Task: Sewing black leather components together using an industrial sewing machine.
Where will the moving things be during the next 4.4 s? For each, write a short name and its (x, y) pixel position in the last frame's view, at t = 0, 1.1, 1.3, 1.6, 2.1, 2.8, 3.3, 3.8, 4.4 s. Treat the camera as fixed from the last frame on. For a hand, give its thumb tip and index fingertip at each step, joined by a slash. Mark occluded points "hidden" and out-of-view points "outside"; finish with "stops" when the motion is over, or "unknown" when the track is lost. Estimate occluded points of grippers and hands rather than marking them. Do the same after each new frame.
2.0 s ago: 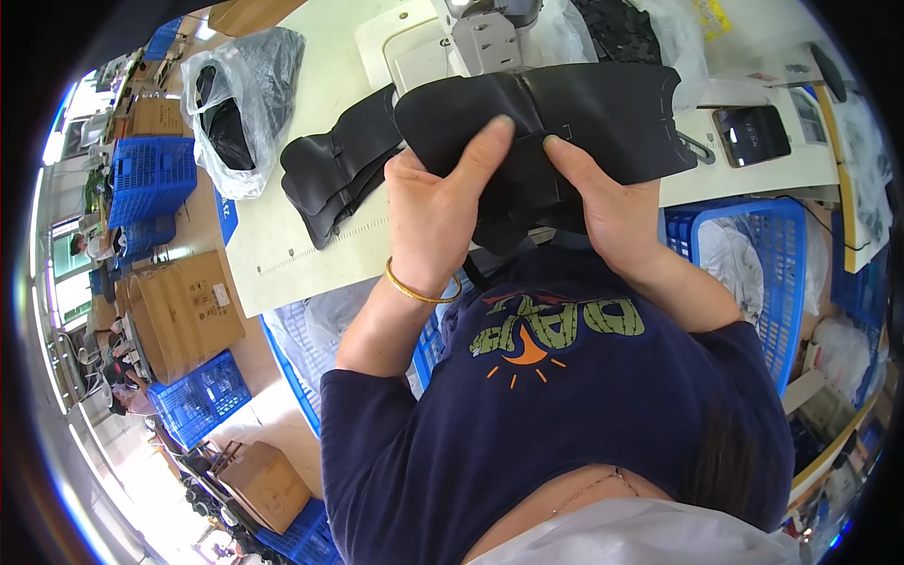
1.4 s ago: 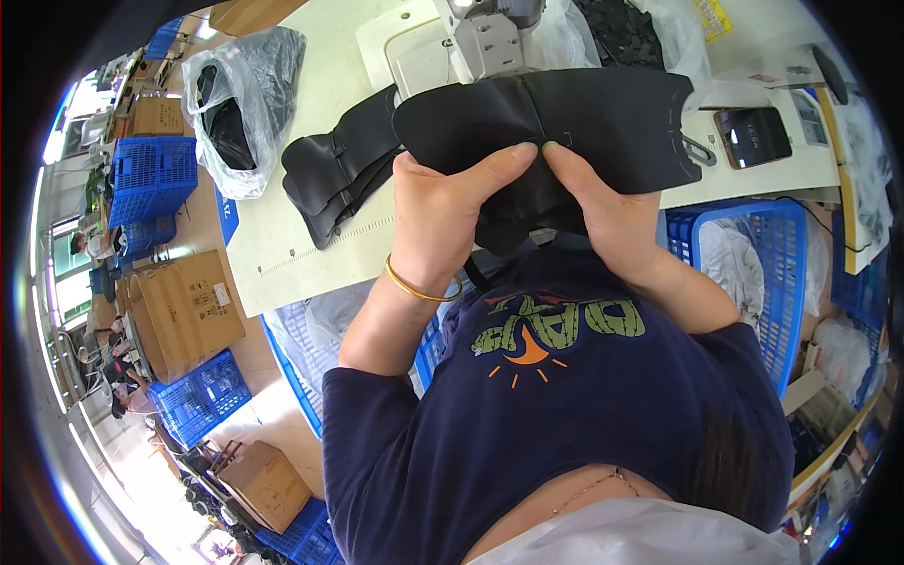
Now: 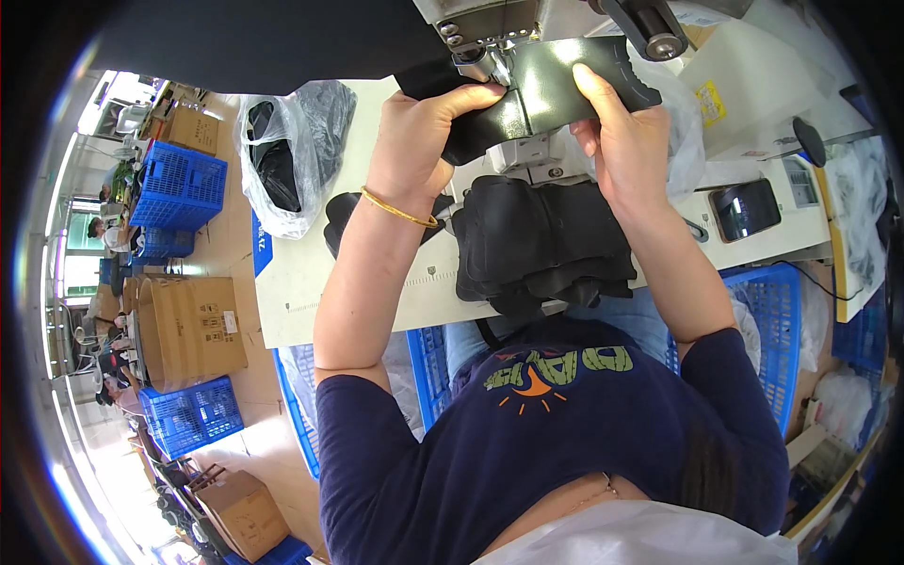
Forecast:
black leather panel: (525, 90) (528, 94) (526, 97) (541, 176) (536, 190) (535, 190) (519, 147) (517, 93) (518, 96)
left hand: (487, 91)/(488, 72) (456, 85)/(468, 76) (460, 97)/(474, 92) (503, 187)/(512, 170) (523, 201)/(515, 171) (525, 205)/(517, 173) (495, 150)/(486, 131) (487, 92)/(483, 80) (486, 92)/(483, 81)
right hand: (579, 76)/(570, 85) (577, 72)/(571, 78) (578, 79)/(572, 85) (565, 183)/(565, 162) (557, 205)/(555, 177) (556, 207)/(554, 178) (591, 134)/(575, 137) (581, 81)/(569, 79) (582, 82)/(567, 80)

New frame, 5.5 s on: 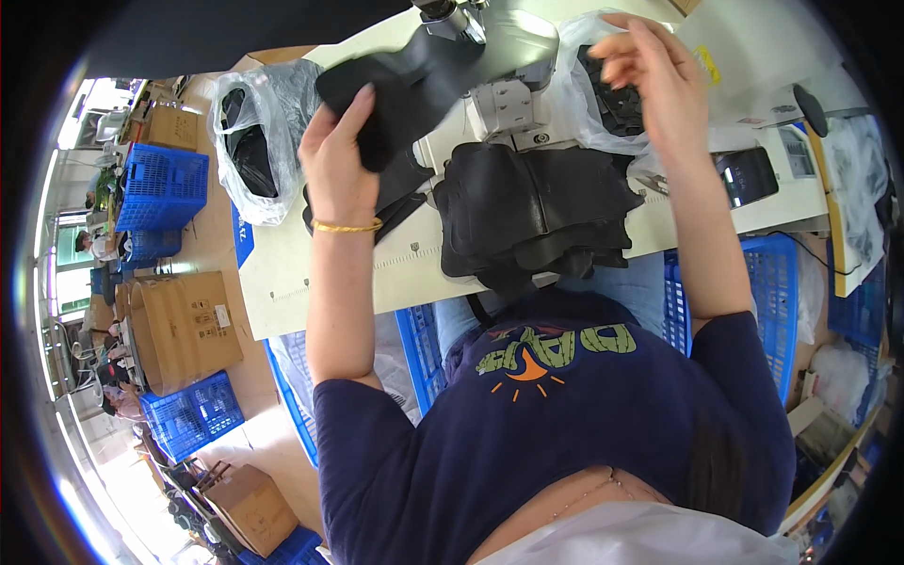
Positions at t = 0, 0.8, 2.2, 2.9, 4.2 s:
black leather panel: (431, 78) (363, 201) stops
black leather panel: (534, 192) (534, 192) (520, 189) (520, 175) (538, 182)
left hand: (366, 95)/(366, 81) (479, 165)/(458, 151) (498, 176)/(481, 168) (510, 185)/(506, 172) (521, 196)/(516, 175)
right hand: (628, 33)/(607, 27) (621, 85)/(624, 82) (543, 179)/(535, 177) (550, 202)/(565, 221) (554, 209)/(554, 182)

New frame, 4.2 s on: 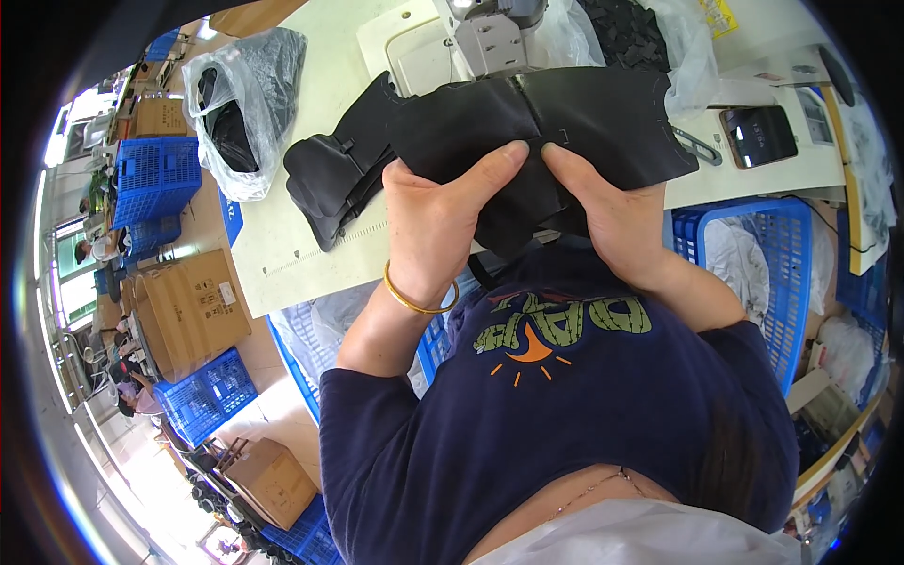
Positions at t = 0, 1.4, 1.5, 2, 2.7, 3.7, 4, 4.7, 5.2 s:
black leather panel: (534, 130) outside outside outside (489, 5) (507, 107) (511, 106) (492, 83) outside
small black leather tab: (534, 147) outside outside hidden hidden (509, 111) (511, 108) (490, 87) outside
left hand: (514, 146)/(506, 123) outside outside outside (430, 38)/(440, 20) (494, 116)/(479, 80) (468, 101)/(466, 77) (471, 88)/(466, 60) outside
right hand: (554, 160)/(552, 130) outside outside outside outside (537, 118)/(530, 94) (541, 117)/(538, 88) (576, 73)/(564, 63) outside

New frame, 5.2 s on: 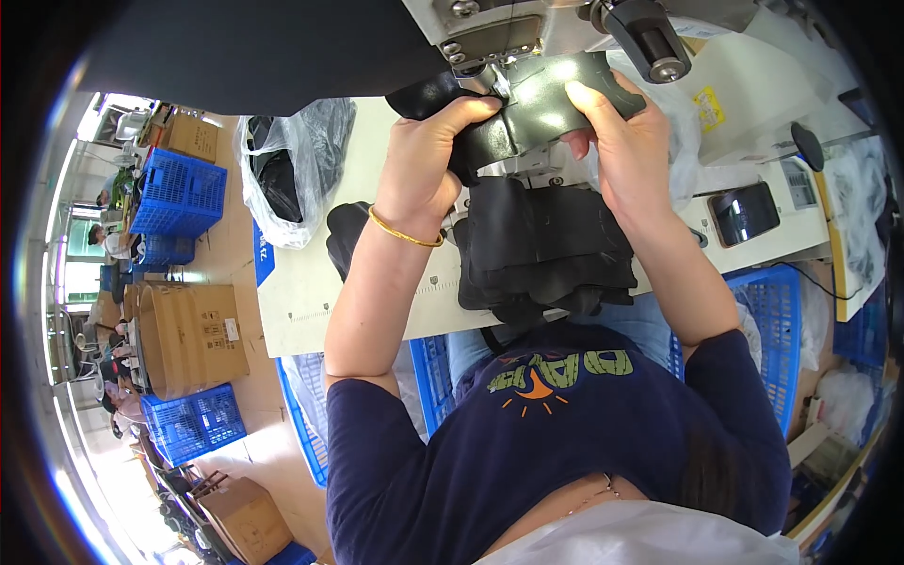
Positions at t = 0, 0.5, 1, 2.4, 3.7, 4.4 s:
black leather panel: (514, 109) (516, 109) (513, 102) (379, 229) stops
black leather panel: (542, 226) (542, 226) (542, 226) (542, 226) (525, 218) (548, 228)
small black leather tab: (507, 103) (507, 104) hidden (381, 216) stops
small black leather tab: hidden hidden hidden hidden (561, 258) (550, 240)
left hand: (490, 102)/(488, 92) (490, 101)/(486, 88) (481, 93)/(486, 84) (490, 205)/(457, 194) (520, 225)/(517, 208) (538, 244)/(533, 223)
right hand: (576, 88)/(565, 81) (577, 88)/(565, 87) (573, 83)/(565, 81) (622, 132)/(626, 127) (564, 273)/(567, 273) (562, 246)/(565, 222)

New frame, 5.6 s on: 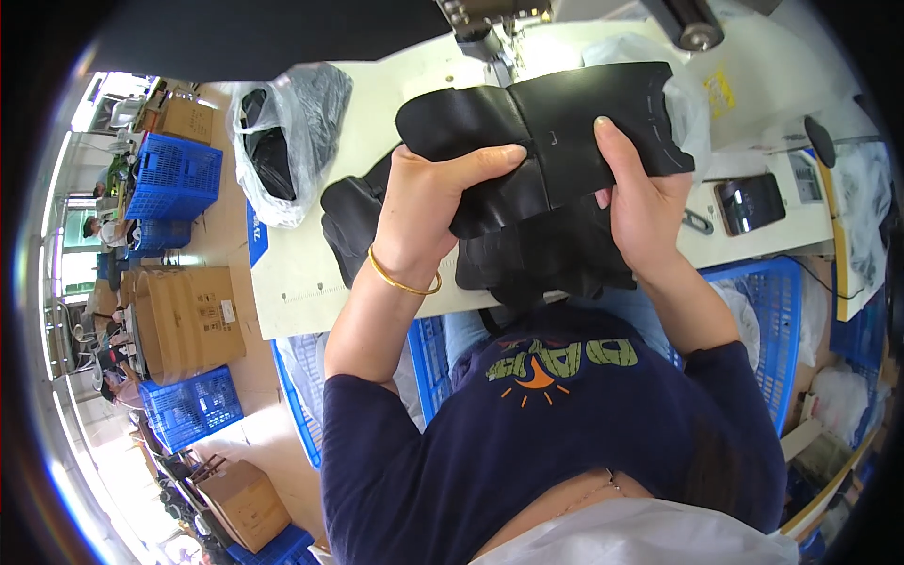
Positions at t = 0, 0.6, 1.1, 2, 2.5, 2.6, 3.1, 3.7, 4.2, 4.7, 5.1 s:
black leather panel: (537, 147) (529, 81) (527, 79) (530, 80) (532, 170) (534, 173) (534, 180) (534, 179) (526, 160) (519, 85) (519, 79)
small black leather tab: (528, 151) (511, 75) (512, 74) (522, 143) (527, 182) (531, 184) (536, 186) (532, 187) (523, 166) (511, 79) (510, 72)
left hand: (517, 155)/(511, 130) (494, 73)/(490, 60) (496, 75)/(493, 60) (444, 79)/(470, 69) (506, 181)/(509, 149) (517, 188)/(512, 154) (523, 189)/(512, 160) (518, 194)/(507, 160) (508, 170)/(500, 140) (491, 82)/(488, 67) (490, 70)/(488, 62)
right hand: (606, 124)/(596, 126) (587, 53)/(574, 66) (588, 58)/(575, 68) (584, 50)/(577, 59) (568, 171)/(565, 155) (568, 175)/(563, 158) (557, 195)/(554, 171) (552, 196)/(552, 168) (578, 167)/(569, 163) (584, 82)/(572, 75) (583, 77)/(570, 76)

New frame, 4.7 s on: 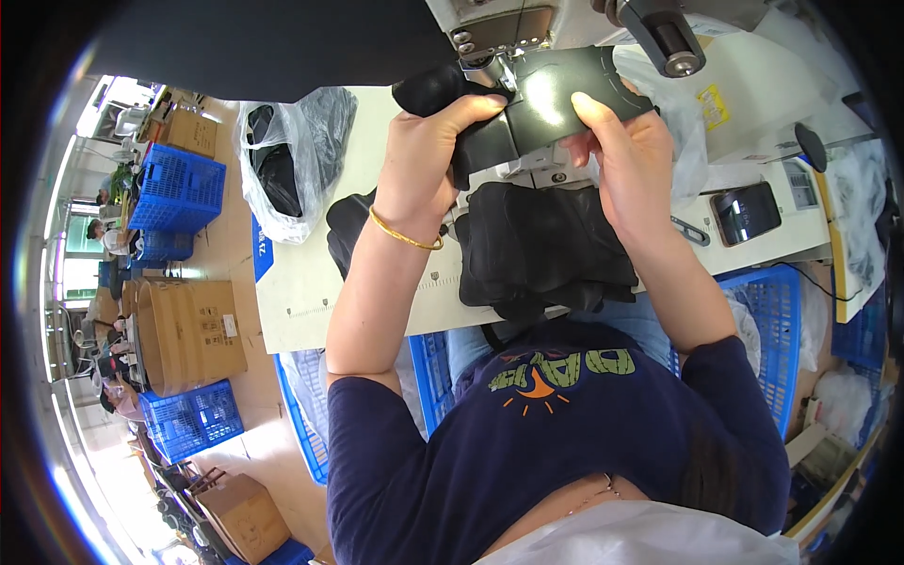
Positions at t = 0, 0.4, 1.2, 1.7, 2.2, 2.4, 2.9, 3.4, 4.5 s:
black leather panel: (520, 106) (521, 100) (519, 99) (520, 97) (521, 99) (519, 98) (519, 95) (520, 95) (378, 219)
small black leather tab: (513, 100) (512, 94) hidden hidden hidden hidden hidden hidden (362, 220)
left hand: (494, 104)/(491, 89) (493, 92)/(491, 84) (489, 93)/(489, 83) (489, 94)/(490, 84) (491, 91)/(492, 80) (490, 92)/(489, 81) (489, 90)/(488, 82) (459, 88)/(474, 83) (506, 226)/(470, 205)
right hand: (582, 103)/(571, 96) (581, 97)/(568, 97) (579, 97)/(566, 90) (579, 96)/(566, 92) (579, 97)/(568, 92) (579, 97)/(568, 92) (580, 98)/(567, 98) (585, 100)/(576, 125) (619, 112)/(624, 105)

